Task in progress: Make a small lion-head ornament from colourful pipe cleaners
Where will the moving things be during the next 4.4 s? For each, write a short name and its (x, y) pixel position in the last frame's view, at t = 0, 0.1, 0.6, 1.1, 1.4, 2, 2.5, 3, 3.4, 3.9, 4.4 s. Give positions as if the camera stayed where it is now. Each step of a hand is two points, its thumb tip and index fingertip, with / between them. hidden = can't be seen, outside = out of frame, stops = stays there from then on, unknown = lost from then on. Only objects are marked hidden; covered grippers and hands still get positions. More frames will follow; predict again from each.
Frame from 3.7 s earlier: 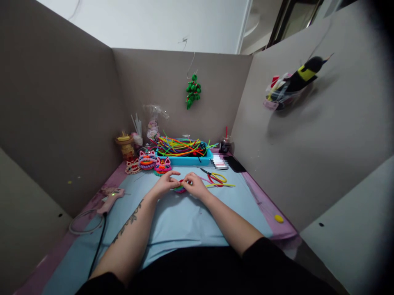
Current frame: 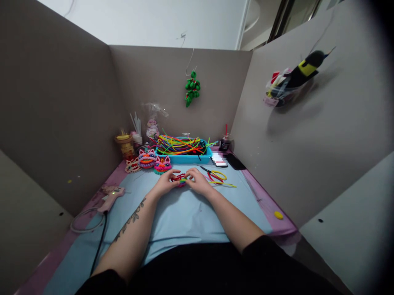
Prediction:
left hand: (182, 183)/(180, 173) (182, 183)/(180, 173) (183, 181)/(180, 175) (181, 181)/(178, 175) (180, 182)/(179, 175) (178, 180)/(178, 174) (181, 183)/(181, 176) (182, 179)/(183, 177) (181, 181)/(183, 181) (182, 181)/(183, 177) (183, 175)/(175, 165)
right hand: (187, 181)/(184, 179) (188, 181)/(185, 180) (188, 180)/(186, 181) (186, 181)/(183, 178) (184, 181)/(180, 178) (184, 180)/(184, 179) (185, 178)/(189, 175) (187, 175)/(191, 174) (187, 176)/(191, 175) (187, 177)/(191, 175) (187, 174)/(188, 172)

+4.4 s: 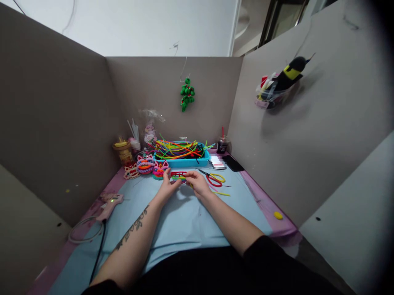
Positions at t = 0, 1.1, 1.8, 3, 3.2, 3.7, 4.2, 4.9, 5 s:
rainbow pipe-cleaner lion head with yellow strand: (178, 178) (177, 180) (176, 177) (171, 174) (177, 173) (183, 175) (179, 182) (167, 177) (165, 177)
left hand: (181, 179)/(174, 169) (178, 177)/(181, 179) (173, 173)/(178, 175) (168, 171)/(169, 169) (176, 177)/(174, 173) (184, 182)/(183, 177) (179, 183)/(176, 171) (168, 176)/(164, 174) (166, 176)/(163, 174)
right hand: (186, 178)/(186, 176) (183, 180)/(182, 181) (187, 177)/(186, 174) (182, 184)/(180, 183) (180, 179)/(181, 170) (186, 176)/(186, 167) (181, 183)/(180, 175) (180, 184)/(178, 190) (187, 178)/(175, 192)

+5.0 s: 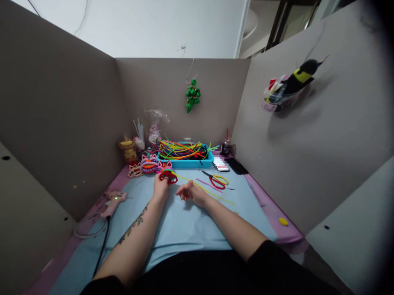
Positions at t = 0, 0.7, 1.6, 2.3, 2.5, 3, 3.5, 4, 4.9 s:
rainbow pipe-cleaner lion head with yellow strand: (169, 177) (174, 178) (180, 181) (182, 176) (182, 175) (180, 176) (171, 174) (168, 173) (174, 174)
left hand: (170, 176)/(166, 173) (175, 180)/(170, 174) (181, 180)/(176, 174) (183, 177)/(183, 180) (180, 175)/(180, 178) (178, 175)/(176, 178) (169, 172)/(168, 173) (164, 173)/(165, 171) (170, 172)/(171, 173)
right hand: (190, 179)/(179, 192) (183, 183)/(183, 182) (189, 180)/(188, 177) (188, 180)/(185, 178) (189, 180)/(187, 181) (188, 182)/(186, 183) (193, 178)/(190, 179) (199, 174)/(197, 175) (193, 173)/(196, 173)

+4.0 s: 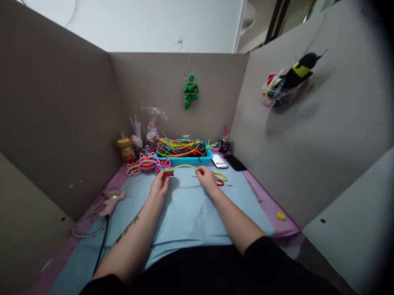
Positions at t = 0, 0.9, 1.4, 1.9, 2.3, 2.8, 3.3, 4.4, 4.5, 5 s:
rainbow pipe-cleaner lion head with yellow strand: (166, 171) (173, 172) stops
left hand: (163, 171)/(163, 169) (169, 170)/(169, 171) (171, 173)/(171, 172) (171, 172)/(171, 170) (173, 172)/(172, 171) stops
right hand: (197, 171)/(196, 172) (192, 170)/(194, 170) (183, 177)/(183, 175) (188, 173)/(190, 173) (183, 176)/(184, 175) (186, 174)/(187, 175) (184, 176)/(184, 172) (183, 177)/(182, 176) (184, 176)/(182, 173) (184, 177)/(182, 178)

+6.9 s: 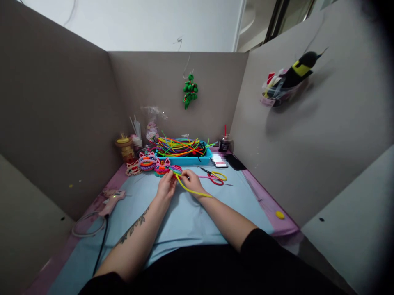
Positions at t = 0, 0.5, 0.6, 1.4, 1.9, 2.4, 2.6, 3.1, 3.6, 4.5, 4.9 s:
rainbow pipe-cleaner lion head with yellow strand: (175, 172) (175, 170) (174, 170) (176, 171) (171, 170) (177, 168) (178, 168) (181, 179) (178, 175) (183, 179) (183, 179)
left hand: (173, 170)/(173, 172) (174, 170)/(172, 172) (174, 170)/(172, 172) (175, 170)/(172, 173) (170, 169)/(168, 171) (174, 170)/(172, 171) (176, 171)/(174, 172) (184, 186)/(184, 171) (184, 180)/(179, 168) (186, 186)/(186, 172) (187, 186)/(186, 171)

